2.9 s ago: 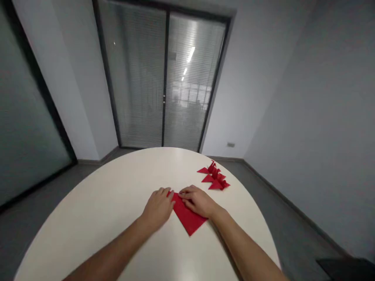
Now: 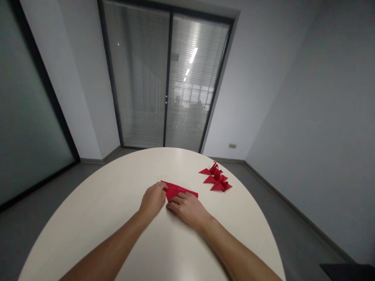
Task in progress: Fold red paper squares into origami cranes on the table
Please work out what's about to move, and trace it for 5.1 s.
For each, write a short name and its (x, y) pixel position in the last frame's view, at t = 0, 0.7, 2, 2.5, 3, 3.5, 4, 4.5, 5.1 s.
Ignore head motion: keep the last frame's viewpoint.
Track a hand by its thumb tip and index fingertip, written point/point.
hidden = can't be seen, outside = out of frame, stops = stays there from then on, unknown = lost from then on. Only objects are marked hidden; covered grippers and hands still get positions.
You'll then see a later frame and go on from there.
left hand: (161, 191)/(167, 189) (173, 199)/(179, 191) (173, 202)/(177, 195) (176, 201)/(177, 199) (173, 201)/(173, 204) (172, 200)/(176, 196) (175, 200)/(180, 192) (178, 201)/(179, 192) (171, 195)/(165, 183)
right hand: (171, 209)/(170, 209) (182, 222)/(177, 196) (190, 210)/(184, 208) (187, 210)/(183, 203) (190, 198)/(186, 198) (191, 192)/(187, 180) (179, 203)/(174, 190) (180, 201)/(180, 186) (180, 204)/(179, 188)

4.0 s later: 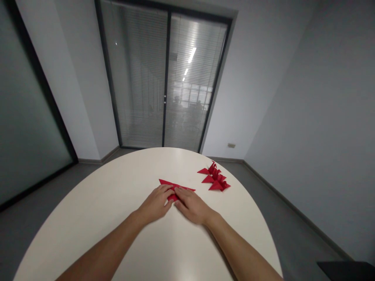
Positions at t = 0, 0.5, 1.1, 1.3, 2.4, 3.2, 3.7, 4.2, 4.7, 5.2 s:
red folded paper sheet: (175, 191) (176, 192) (174, 193) (174, 192) (175, 193) (180, 195) stops
left hand: (172, 200)/(177, 193) (176, 201)/(177, 192) (169, 195)/(163, 183) (170, 193)/(165, 181) (175, 200)/(173, 188) (172, 201)/(179, 198) (170, 199)/(178, 201) (170, 200)/(178, 202) (170, 199)/(179, 201) (175, 200)/(180, 189)
right hand: (177, 203)/(172, 191) (178, 202)/(178, 186) (178, 204)/(177, 188) (178, 205)/(177, 188) (179, 205)/(176, 191) (186, 195)/(183, 186) (187, 194)/(182, 188) (186, 192)/(183, 187) (184, 194)/(182, 188) (183, 192)/(182, 186)

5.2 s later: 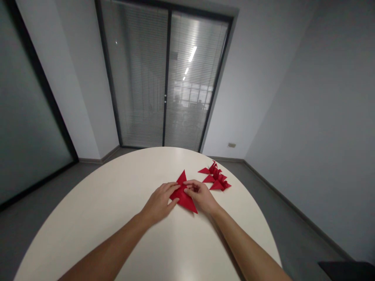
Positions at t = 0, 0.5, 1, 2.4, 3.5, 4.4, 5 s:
red folded paper sheet: (183, 194) (183, 191) (180, 184) (187, 202) (180, 202) (181, 198) (181, 196)
left hand: (176, 199)/(181, 187) (176, 196)/(180, 183) (176, 194)/(171, 172) (176, 195)/(179, 189) (171, 192)/(174, 188) (177, 203)/(179, 190) (176, 203)/(179, 190)
right hand: (184, 190)/(183, 185) (185, 187)/(185, 180) (182, 195)/(177, 186) (191, 189)/(185, 187) (186, 195)/(184, 185) (183, 198)/(182, 185) (180, 208)/(183, 185)

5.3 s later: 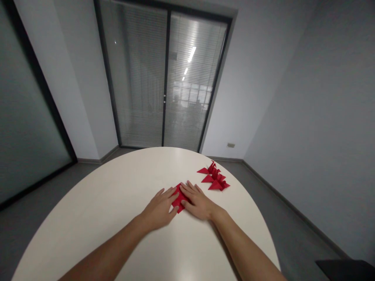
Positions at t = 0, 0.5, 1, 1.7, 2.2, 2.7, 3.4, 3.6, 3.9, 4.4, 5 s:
left hand: (177, 207)/(182, 194) (174, 203)/(182, 202) (172, 199)/(177, 197) (174, 202)/(175, 192) (174, 203)/(177, 194) (174, 203)/(177, 196) (174, 204)/(176, 196) (173, 204)/(175, 197) (174, 202)/(174, 198) (176, 207)/(177, 200) (175, 205)/(179, 200)
right hand: (182, 202)/(179, 186) (185, 199)/(183, 185) (184, 205)/(183, 187) (185, 208)/(181, 194) (185, 206)/(181, 196) (186, 203)/(181, 197) (186, 203)/(182, 198) (189, 198)/(182, 195) (194, 197)/(183, 190) (191, 199)/(183, 195) (189, 198)/(185, 198)

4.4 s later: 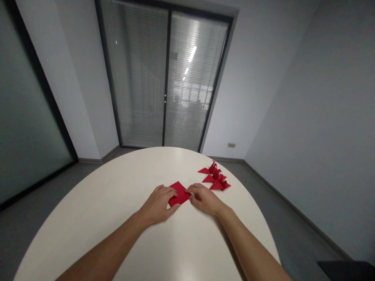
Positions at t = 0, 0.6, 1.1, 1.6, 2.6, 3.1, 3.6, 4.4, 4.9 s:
left hand: (178, 205)/(179, 198) (177, 204)/(181, 199) (175, 199)/(178, 199) (176, 201)/(182, 201) (180, 206)/(183, 209) (181, 208)/(186, 213) (177, 208)/(184, 195) (176, 209)/(181, 195) (179, 210)/(181, 197)
right hand: (193, 198)/(185, 194) (191, 197)/(187, 197) (189, 193)/(185, 184) (188, 192)/(184, 185) (186, 197)/(182, 192) (186, 198)/(180, 189) (185, 206)/(180, 190) (192, 195)/(182, 192) (182, 208)/(179, 198)

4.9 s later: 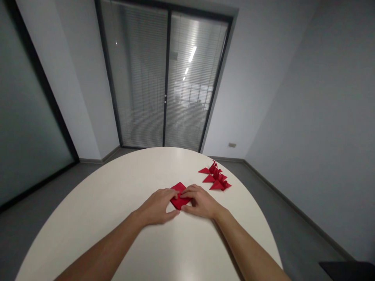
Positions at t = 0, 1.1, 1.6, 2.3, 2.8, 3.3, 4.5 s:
left hand: (179, 211)/(181, 198) (173, 199)/(181, 197) (171, 196)/(177, 197) (180, 205)/(184, 200) (181, 207)/(183, 210) (177, 204)/(176, 205) (181, 208)/(181, 209)
right hand: (182, 208)/(179, 199) (189, 197)/(181, 194) (191, 201)/(182, 202) (184, 204)/(177, 194) (187, 200)/(179, 192) (186, 203)/(180, 194) (186, 201)/(181, 188)

